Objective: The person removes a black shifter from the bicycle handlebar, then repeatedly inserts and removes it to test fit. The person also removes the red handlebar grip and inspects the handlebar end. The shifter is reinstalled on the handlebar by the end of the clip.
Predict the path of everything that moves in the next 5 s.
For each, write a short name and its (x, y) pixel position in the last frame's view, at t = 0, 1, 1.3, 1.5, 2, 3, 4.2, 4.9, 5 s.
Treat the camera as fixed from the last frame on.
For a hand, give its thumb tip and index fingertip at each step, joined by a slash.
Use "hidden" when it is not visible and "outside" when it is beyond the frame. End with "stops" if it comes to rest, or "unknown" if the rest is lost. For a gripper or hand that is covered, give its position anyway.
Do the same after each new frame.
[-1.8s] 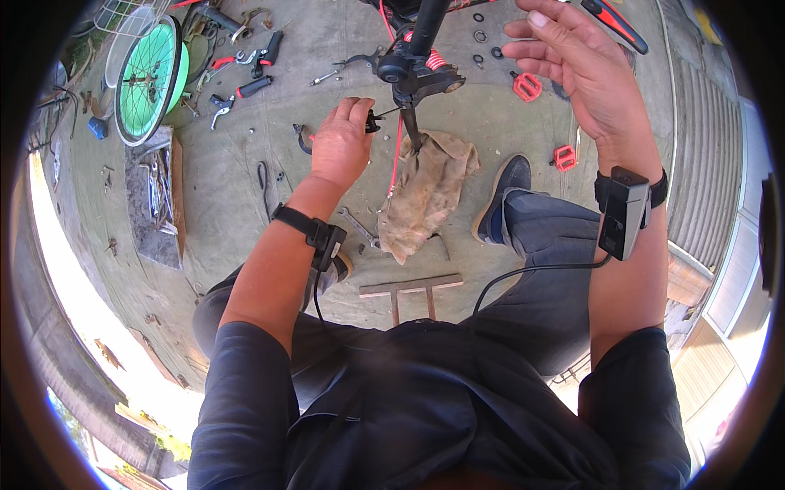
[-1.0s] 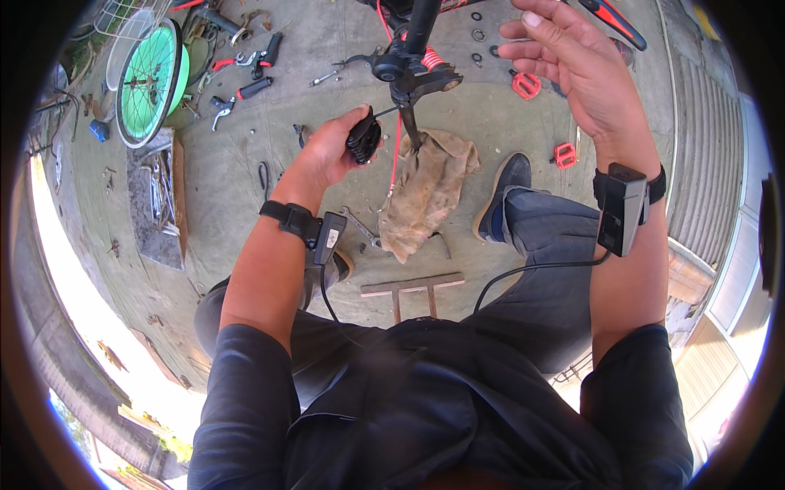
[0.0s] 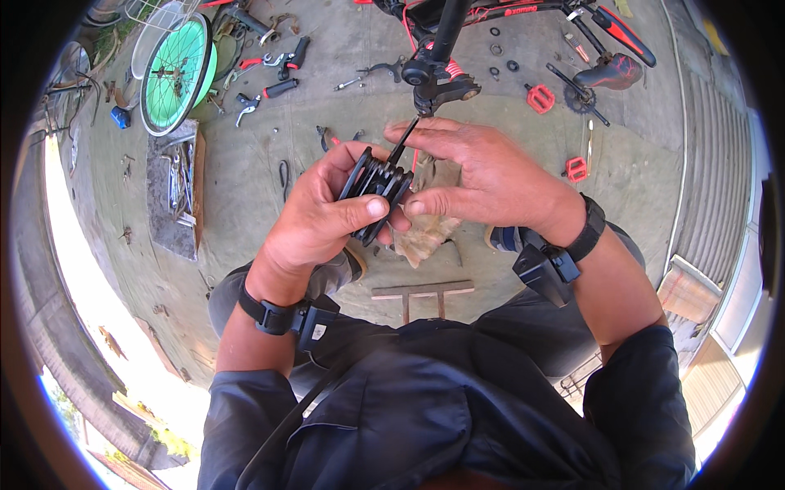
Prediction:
black folding hex key multi-tool: (374, 190) (403, 176) (391, 178) (394, 182) (400, 185) (408, 184) (406, 181) (411, 173) (419, 179)
left hand: (379, 197)/(390, 155) (381, 159)/(399, 150) (344, 138)/(393, 147) (360, 139)/(397, 143) (363, 138)/(400, 148) (379, 143)/(401, 148) (367, 140)/(410, 142) (425, 168)/(415, 145) (438, 187)/(423, 153)
right hand: (411, 215)/(396, 132) (392, 215)/(402, 150) (405, 177)/(388, 146) (422, 139)/(397, 122) (428, 135)/(417, 89) (438, 106)/(435, 114) (396, 192)/(393, 153) (429, 140)/(426, 149) (437, 140)/(435, 152)

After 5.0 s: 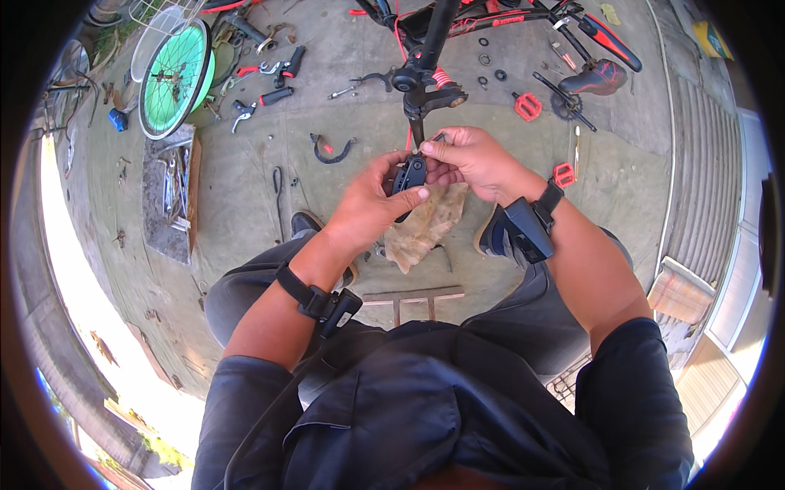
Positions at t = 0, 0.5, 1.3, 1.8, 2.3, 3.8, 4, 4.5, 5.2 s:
black folding hex key multi-tool: (408, 183) (374, 147) (364, 132) (361, 130) (362, 132) (361, 127) (364, 135) (361, 132) (361, 127)
left hand: (426, 190)/(413, 158) (376, 166)/(360, 138) (361, 151)/(349, 124) (357, 148)/(347, 118) (359, 146)/(346, 123) (344, 115)/(349, 126) (346, 120)/(352, 137) (358, 125)/(355, 126) (349, 113)/(358, 137)
right hand: (425, 144)/(424, 157) (401, 126)/(394, 130) (397, 115)/(389, 117) (397, 115)/(389, 117) (397, 116)/(390, 117) (376, 111)/(376, 128) (378, 114)/(372, 118) (376, 109)/(373, 131) (386, 115)/(382, 129)

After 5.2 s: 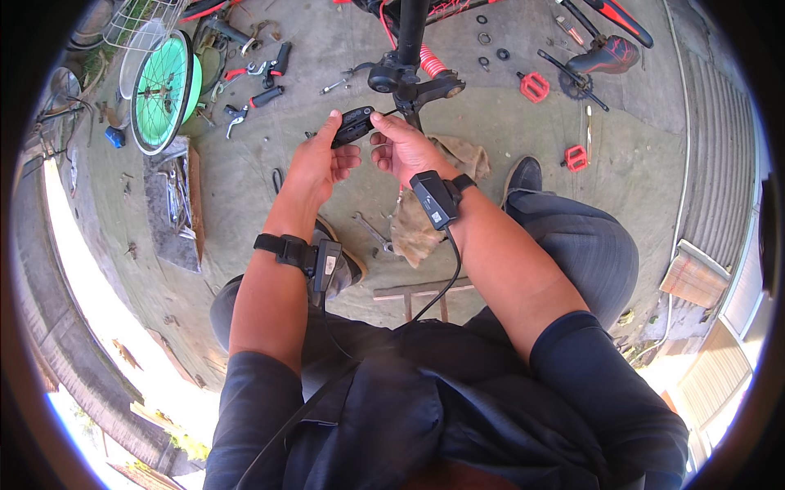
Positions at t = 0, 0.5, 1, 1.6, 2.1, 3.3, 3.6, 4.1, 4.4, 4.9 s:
black folding hex key multi-tool: (352, 126) (351, 131) (356, 134) (358, 138) (356, 132) (362, 132) (366, 138) (368, 132) (359, 136) (362, 119)
left hand: (337, 113)/(351, 136) (345, 118)/(339, 114) (333, 115)/(347, 140) (357, 135)/(350, 133) (361, 147)/(345, 128) (347, 122)/(354, 138) (356, 124)/(348, 126) (357, 124)/(365, 143) (341, 122)/(354, 131) (369, 127)/(355, 112)
right hand: (377, 112)/(375, 126) (373, 107)/(372, 135) (381, 116)/(374, 122) (386, 121)/(373, 121) (387, 118)/(378, 116) (391, 117)/(389, 122) (398, 114)/(397, 120) (401, 112)/(397, 116) (393, 115)/(387, 118) (473, 90)/(493, 65)

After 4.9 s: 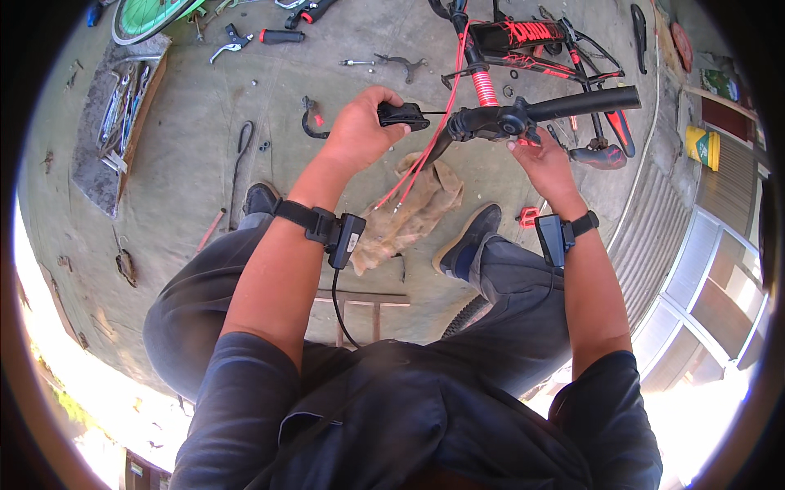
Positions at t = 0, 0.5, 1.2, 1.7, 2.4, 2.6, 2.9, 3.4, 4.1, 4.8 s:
left hand: (404, 129)/(395, 106) (404, 131)/(404, 107) (415, 101)/(395, 97) (401, 106)/(391, 91) (408, 122)/(409, 99) (415, 117)/(405, 95) (395, 81)/(398, 109) (400, 90)/(402, 99) (403, 72)/(403, 117) (406, 108)/(393, 93)
right hand: (510, 144)/(528, 128) (500, 136)/(496, 136) (500, 136)/(497, 137) (500, 137)/(497, 137) (501, 137)/(499, 134) (501, 137)/(498, 135) (500, 136)/(498, 135) (499, 137)/(496, 133) (446, 144)/(429, 147) (440, 102)/(422, 108)

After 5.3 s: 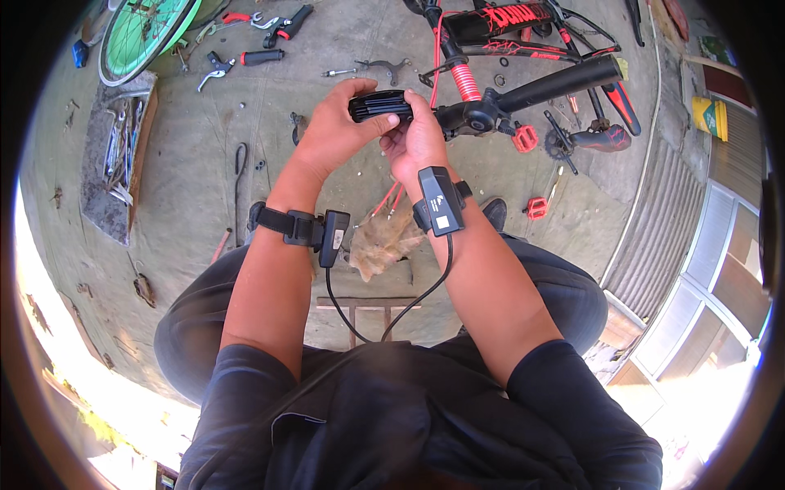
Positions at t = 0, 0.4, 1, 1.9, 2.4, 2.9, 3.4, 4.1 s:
left hand: (388, 101)/(371, 85) (384, 97)/(375, 114) (388, 117)/(373, 91) (375, 94)/(366, 102) (362, 82)/(372, 98) (373, 91)/(370, 93) (357, 81)/(367, 95) (370, 106)/(370, 94)
right hand: (415, 88)/(398, 101) (412, 94)/(391, 102) (410, 92)/(395, 100) (415, 96)/(405, 112) (406, 102)/(402, 110) (422, 95)/(397, 104) (414, 90)/(395, 112) (405, 99)/(393, 108)

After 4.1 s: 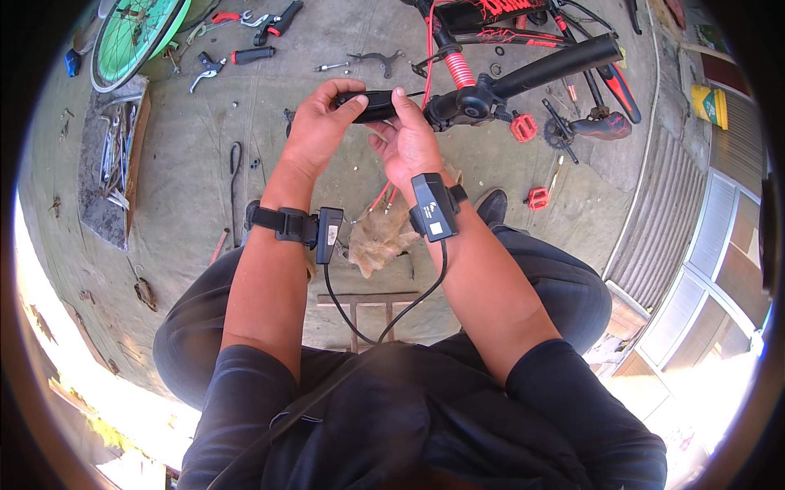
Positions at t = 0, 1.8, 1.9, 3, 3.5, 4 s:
black folding hex key multi-tool: (368, 105) (369, 100) (370, 98) (352, 119) (379, 179) (420, 235)
left hand: (363, 99)/(362, 86) (363, 85)/(359, 89) (366, 88)/(360, 88) (361, 116)/(348, 98) (380, 183)/(378, 164) (428, 256)/(417, 223)
right hand: (398, 90)/(386, 99) (402, 83)/(396, 100) (403, 82)/(397, 100) (376, 104)/(363, 127) (389, 166)/(379, 171) (479, 234)/(447, 225)

